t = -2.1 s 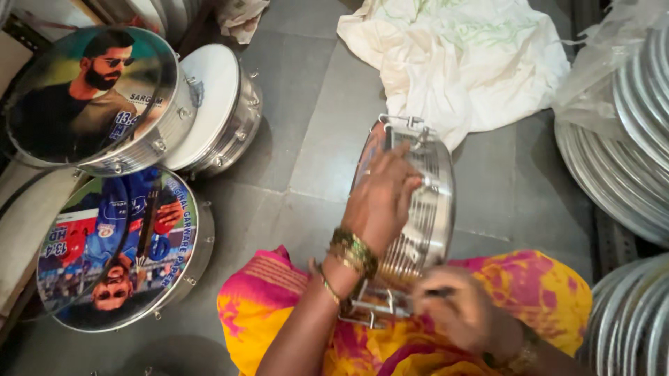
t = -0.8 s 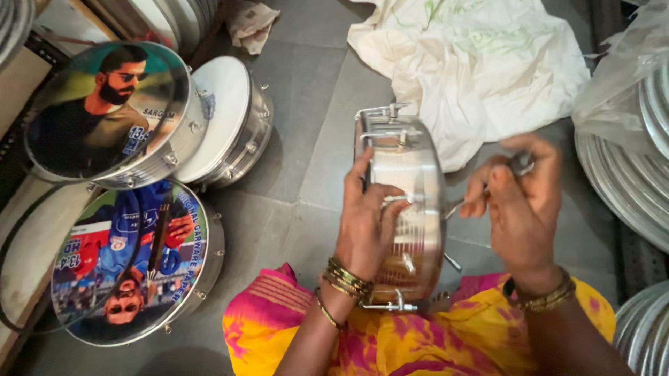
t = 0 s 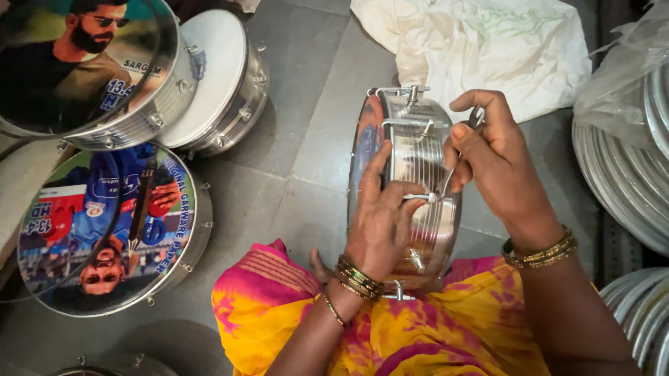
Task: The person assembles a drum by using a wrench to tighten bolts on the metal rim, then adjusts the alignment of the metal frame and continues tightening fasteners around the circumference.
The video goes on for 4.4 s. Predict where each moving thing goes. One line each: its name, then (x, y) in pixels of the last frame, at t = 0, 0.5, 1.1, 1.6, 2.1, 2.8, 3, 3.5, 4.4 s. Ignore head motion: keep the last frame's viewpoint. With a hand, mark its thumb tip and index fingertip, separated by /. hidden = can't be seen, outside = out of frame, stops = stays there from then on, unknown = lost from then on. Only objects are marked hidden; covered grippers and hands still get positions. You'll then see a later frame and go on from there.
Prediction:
steel drum with printed head: (403, 192) (407, 196) (409, 206) (404, 192) (404, 185) (410, 195) (409, 194) (407, 188) (413, 197)
small metal wrench: (459, 153) (464, 218) (441, 229) (466, 140) (443, 140) (448, 230) (501, 166) (457, 129) (458, 229)
right hand: (456, 126)/(455, 111) (470, 214)/(484, 207) (436, 268)/(441, 270) (467, 110)/(454, 91) (432, 106)/(418, 100) (448, 262)/(450, 263) (512, 154)/(519, 121) (450, 97)/(438, 91) (456, 261)/(459, 270)

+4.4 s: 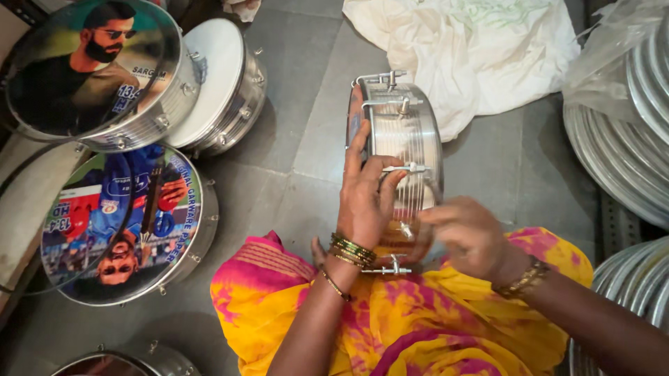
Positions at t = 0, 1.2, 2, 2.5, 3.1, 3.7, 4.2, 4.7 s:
steel drum with printed head: (395, 175) (391, 176) (389, 170) (388, 179) (387, 176) (386, 179) (386, 175) (382, 179)
small metal wrench: (437, 201) (424, 209) (429, 136) (467, 199) (419, 134) (462, 151) (417, 133) (429, 224)
metal hook bolt: (403, 169) (399, 170) (394, 173) (392, 174) (392, 174) (388, 175) stops
left hand: (399, 172)/(394, 163) (397, 172)/(391, 164) (391, 176)/(385, 167) (389, 175)/(384, 167) (388, 177)/(382, 169) (386, 177)/(381, 168) (386, 179)/(380, 170) (380, 175)/(375, 167)
right hand: (438, 231)/(439, 236) (428, 254)/(422, 235) (429, 120)/(428, 108) (460, 196)/(462, 187) (415, 111)/(411, 104) (480, 143)/(488, 113) (418, 107)/(413, 96) (430, 218)/(433, 212)

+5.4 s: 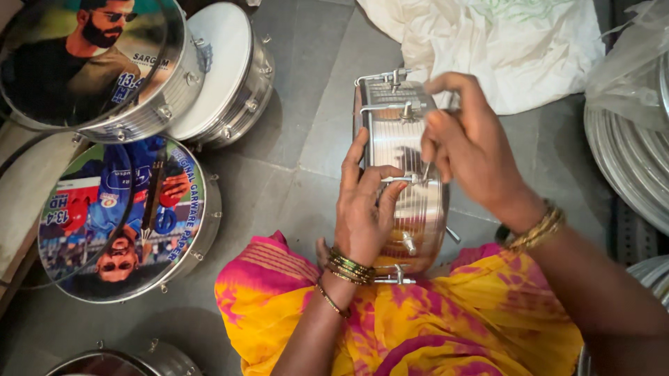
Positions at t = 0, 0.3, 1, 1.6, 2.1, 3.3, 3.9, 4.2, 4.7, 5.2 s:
steel drum with printed head: (401, 178) (400, 181) (408, 188) (403, 187) (404, 186) (409, 185) (402, 191) stops
small metal wrench: (437, 141) (433, 223) (495, 182) (460, 183) (462, 213) (459, 197) (459, 199) (457, 195) (464, 194) (471, 193)
left hand: (401, 184)/(396, 173) (399, 181)/(395, 171) (393, 201)/(361, 164) (389, 200)/(357, 171) (385, 203)/(356, 176) (376, 193)/(364, 176) (361, 186)/(353, 173) (362, 188)/(355, 173) (360, 187)/(353, 176) (361, 191)/(353, 179)
right hand: (436, 118)/(432, 101) (417, 232)/(427, 233) (470, 184)/(456, 178) (430, 187)/(427, 179) (434, 199)/(428, 178) (426, 189)/(428, 173) (429, 194)/(421, 175) (429, 197)/(425, 167) (427, 193)/(422, 172) (424, 198)/(423, 178)

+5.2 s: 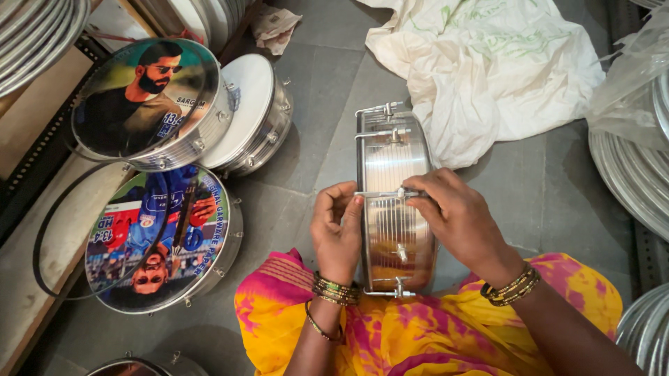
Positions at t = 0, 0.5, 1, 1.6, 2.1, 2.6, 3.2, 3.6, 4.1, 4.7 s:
steel drum with printed head: (397, 201) (394, 198) (393, 196) (398, 190) (398, 196) (402, 212) (392, 217) (393, 212) (396, 217) (399, 218)
small metal wrench: (454, 198) (461, 197) (468, 177) hidden hidden (484, 194) (427, 139) (413, 143) (410, 144) (447, 139)
metal hook bolt: (387, 194) (419, 191) (424, 174) (393, 173) (436, 216) (463, 244) stops
metal hook bolt: (383, 134) (383, 134) (383, 134) (383, 134) (383, 134) (397, 159) (383, 172) (386, 172) (381, 172) (388, 173)
left hand: (359, 200)/(352, 190) (367, 203)/(357, 188) (366, 217)/(385, 188) (374, 212)/(385, 184) (368, 156)/(361, 127) (386, 165)/(383, 155) (383, 176)/(372, 167) stops
right hand: (410, 202)/(409, 185) (436, 196)/(440, 185) (436, 177)/(431, 159) (401, 169)/(381, 142) (462, 223)/(453, 220) (497, 137)/(487, 135) (443, 64)/(431, 53) (410, 78)/(390, 71) (407, 121)/(414, 111) (460, 129)/(462, 112)

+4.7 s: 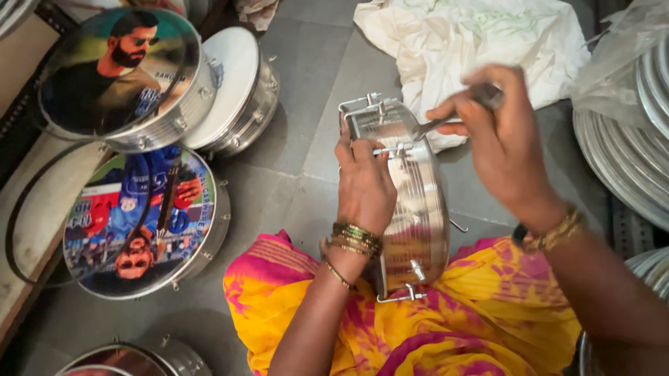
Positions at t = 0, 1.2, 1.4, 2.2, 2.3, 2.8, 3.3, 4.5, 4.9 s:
small metal wrench: (453, 114) (448, 114) (430, 120) (459, 123) (438, 130) (470, 160) (475, 154) (432, 217) (456, 141)
metal hook bolt: (391, 150) (400, 157) (403, 162) (405, 165) (403, 169) (414, 182) (396, 173) (395, 168) (402, 169)
left hand: (384, 155)/(373, 143) (392, 162)/(384, 150) (395, 174)/(388, 160) (393, 175)/(387, 162) (392, 177)/(386, 165) (408, 191)/(403, 175) (390, 179)/(381, 167) (389, 194)/(381, 183) (393, 194)/(386, 184)
right hand: (468, 103)/(470, 84) (456, 88)/(448, 73) (428, 98)/(417, 89) (467, 105)/(461, 87) (447, 99)/(434, 88) (472, 147)/(473, 130) (490, 146)/(501, 131) (409, 248)/(417, 238) (468, 121)/(456, 105)

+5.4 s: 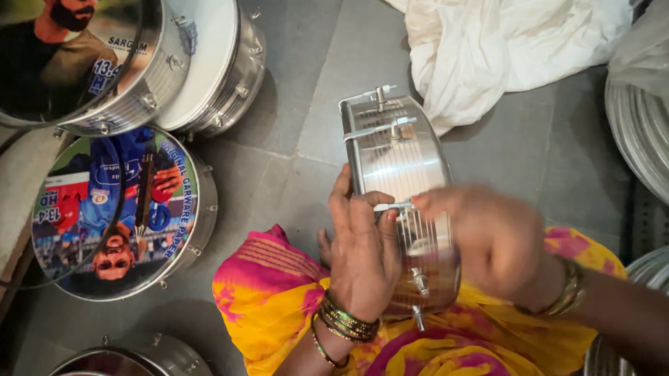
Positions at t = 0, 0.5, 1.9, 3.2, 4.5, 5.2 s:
steel drum with printed head: (403, 205) (409, 208) (407, 209) (404, 209) (405, 213) (407, 218)
small metal wrench: (478, 161) (477, 157) (477, 168) (460, 305) (449, 238) (473, 214)
left hand: (390, 214)/(381, 198) (394, 215)/(389, 200) (393, 216)/(368, 189) (385, 210)/(372, 198) (392, 216)/(382, 204) (389, 218)/(359, 197)
right hand: (439, 220)/(439, 212) (496, 147)/(484, 115) (446, 176)/(432, 173) (444, 289)/(423, 229) (433, 239)/(425, 186) (438, 218)/(434, 195)

